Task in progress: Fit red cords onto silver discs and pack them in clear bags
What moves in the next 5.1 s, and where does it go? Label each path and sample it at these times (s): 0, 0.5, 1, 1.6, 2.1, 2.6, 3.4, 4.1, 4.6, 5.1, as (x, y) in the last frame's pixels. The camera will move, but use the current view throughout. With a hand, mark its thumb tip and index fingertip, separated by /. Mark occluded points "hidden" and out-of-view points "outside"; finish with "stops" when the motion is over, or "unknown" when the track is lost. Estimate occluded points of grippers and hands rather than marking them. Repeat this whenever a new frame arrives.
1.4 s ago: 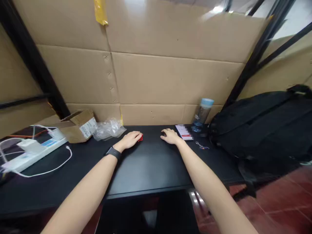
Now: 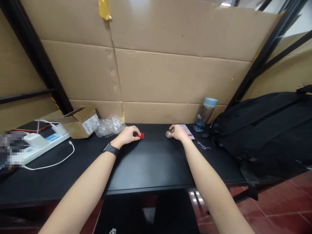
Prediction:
silver disc: (169, 134) (169, 134) (153, 129) (149, 130) (149, 130) (149, 131) (151, 131) (153, 137) (155, 135) (156, 136)
red cord: hidden (141, 133) (145, 131) (146, 130) (147, 130) (147, 130) (151, 131) (153, 135) (157, 134) (157, 133)
left hand: (140, 138)/(140, 137) (141, 133)/(141, 133) (147, 132)/(145, 132) (147, 131)/(147, 131) (147, 131)/(148, 132) (147, 132)/(148, 132) (148, 130)/(149, 129) (152, 140)/(152, 136) (144, 140)/(147, 133) (139, 139)/(139, 137)
right hand: (168, 136)/(169, 130) (169, 137)/(169, 130) (153, 134)/(154, 125) (148, 136)/(150, 127) (148, 136)/(150, 127) (148, 136)/(151, 128) (152, 132)/(152, 134) (154, 134)/(155, 136) (158, 133)/(159, 135) (168, 136)/(166, 130)

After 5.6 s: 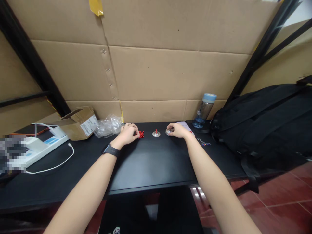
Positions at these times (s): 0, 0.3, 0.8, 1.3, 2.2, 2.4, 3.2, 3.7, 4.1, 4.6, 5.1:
silver disc: (168, 132) (168, 132) (169, 130) (155, 127) (148, 129) stops
left hand: (139, 135)/(138, 136) (138, 137)/(137, 136) (137, 136)/(136, 137) (144, 132)/(145, 130) (146, 127)/(147, 129) stops
right hand: (169, 134)/(167, 130) (170, 135)/(167, 131) (170, 132)/(167, 130) (157, 132)/(154, 124) (149, 133)/(149, 124) (149, 133)/(150, 124) (149, 132)/(149, 125) (148, 133)/(149, 125) (150, 131)/(151, 123) (148, 132)/(150, 124) (148, 133)/(151, 124)

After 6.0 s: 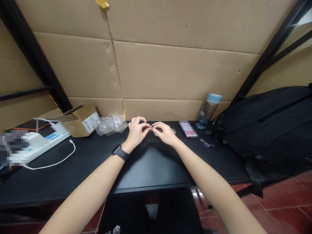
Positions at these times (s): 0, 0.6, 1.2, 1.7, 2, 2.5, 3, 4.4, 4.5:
silver disc: (152, 128) (154, 130) (155, 134) (159, 138) (159, 139) stops
silver disc: hidden hidden hidden hidden hidden hidden (171, 131) (155, 126) (154, 126)
red cord: (152, 127) (155, 130) (156, 133) (159, 134) (159, 135) (157, 137) stops
left hand: (149, 128)/(150, 128) (150, 128)/(152, 127) (155, 138)/(155, 133) (152, 139)/(155, 136) (156, 138)/(158, 136) (156, 140)/(157, 136) (144, 138)/(144, 136) (150, 126)/(150, 127) (150, 126)/(150, 126)
right hand: (153, 129)/(152, 131) (156, 132)/(156, 134) (157, 135)/(158, 136) (160, 133)/(161, 135) (159, 134)/(160, 136) (159, 136)/(159, 137) (170, 134)/(168, 127) (155, 132)/(157, 121) (153, 132)/(156, 121)

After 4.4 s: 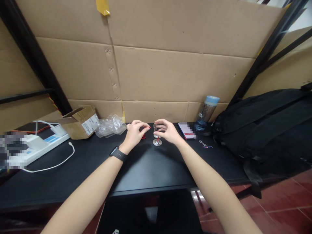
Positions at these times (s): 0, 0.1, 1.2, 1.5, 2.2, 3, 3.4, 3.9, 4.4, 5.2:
silver disc: (155, 128) (153, 128) (151, 129) (153, 130) (154, 131) (152, 138) (152, 141) (157, 151) stops
red cord: (149, 127) (150, 128) (150, 129) (152, 130) (154, 131) (152, 136) (153, 138) (158, 149) stops
left hand: (149, 128)/(149, 129) (149, 128)/(149, 128) (148, 129)/(149, 129) (151, 130)/(151, 131) (152, 133)/(152, 131) (151, 138)/(152, 137) (153, 139)/(153, 139) (157, 150)/(159, 147) (142, 139)/(142, 138) (159, 151)/(157, 148)
right hand: (155, 134)/(156, 123) (152, 134)/(155, 123) (153, 128)/(152, 131) (153, 130)/(153, 133) (154, 135)/(155, 137) (156, 132)/(155, 134) (168, 129)/(166, 128) (171, 136)/(168, 132) (171, 136)/(168, 131) (161, 141)/(155, 136)

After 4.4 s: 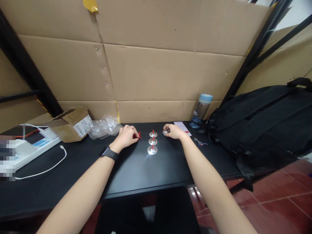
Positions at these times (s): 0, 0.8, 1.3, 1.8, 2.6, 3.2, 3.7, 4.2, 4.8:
silver disc: (153, 135) (153, 136) (152, 135) (154, 132) (157, 129) (149, 128) (150, 133) (155, 135) (154, 137)
red cord: (153, 131) (154, 133) (155, 135) (155, 135) (157, 130) (155, 133) (153, 135) stops
small clear plastic bag: hidden (116, 129) (115, 127) (137, 125) (148, 128) (144, 127) (148, 130) stops
left hand: (137, 139)/(138, 138) (154, 151)/(153, 147) (117, 130)/(116, 129) (138, 130)/(139, 131) (147, 135)/(146, 137) (143, 127)/(144, 127) (143, 127)/(144, 128) (153, 142)/(151, 138) (153, 142)/(150, 141)
right hand: (166, 135)/(164, 130) (157, 140)/(151, 136) (160, 137)/(151, 136) (161, 133)/(153, 131) (160, 130)/(153, 128) (147, 133)/(146, 126) (153, 129)/(150, 128) (157, 133)/(153, 132) (158, 140)/(151, 138)

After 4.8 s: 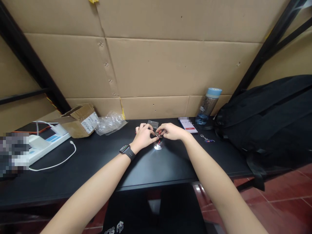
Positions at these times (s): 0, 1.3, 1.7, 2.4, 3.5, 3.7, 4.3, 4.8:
silver disc: (159, 133) (160, 132) (160, 128) (163, 121) (166, 122) (167, 124) (168, 125) (164, 130)
red cord: (159, 133) (161, 131) (161, 128) (162, 120) hidden hidden (166, 123) (163, 128)
left hand: (158, 138)/(155, 137) (157, 135)/(156, 133) (152, 130)/(151, 128) (147, 127)/(153, 119) (155, 132)/(154, 129) (155, 132)/(155, 131) (156, 135)/(157, 133) (156, 137)/(160, 135)
right hand: (163, 136)/(156, 134) (162, 139)/(155, 131) (161, 135)/(154, 127) (164, 128)/(159, 117) (167, 128)/(164, 121) (168, 129)/(164, 122) (166, 130)/(164, 125) (163, 135)/(162, 131)

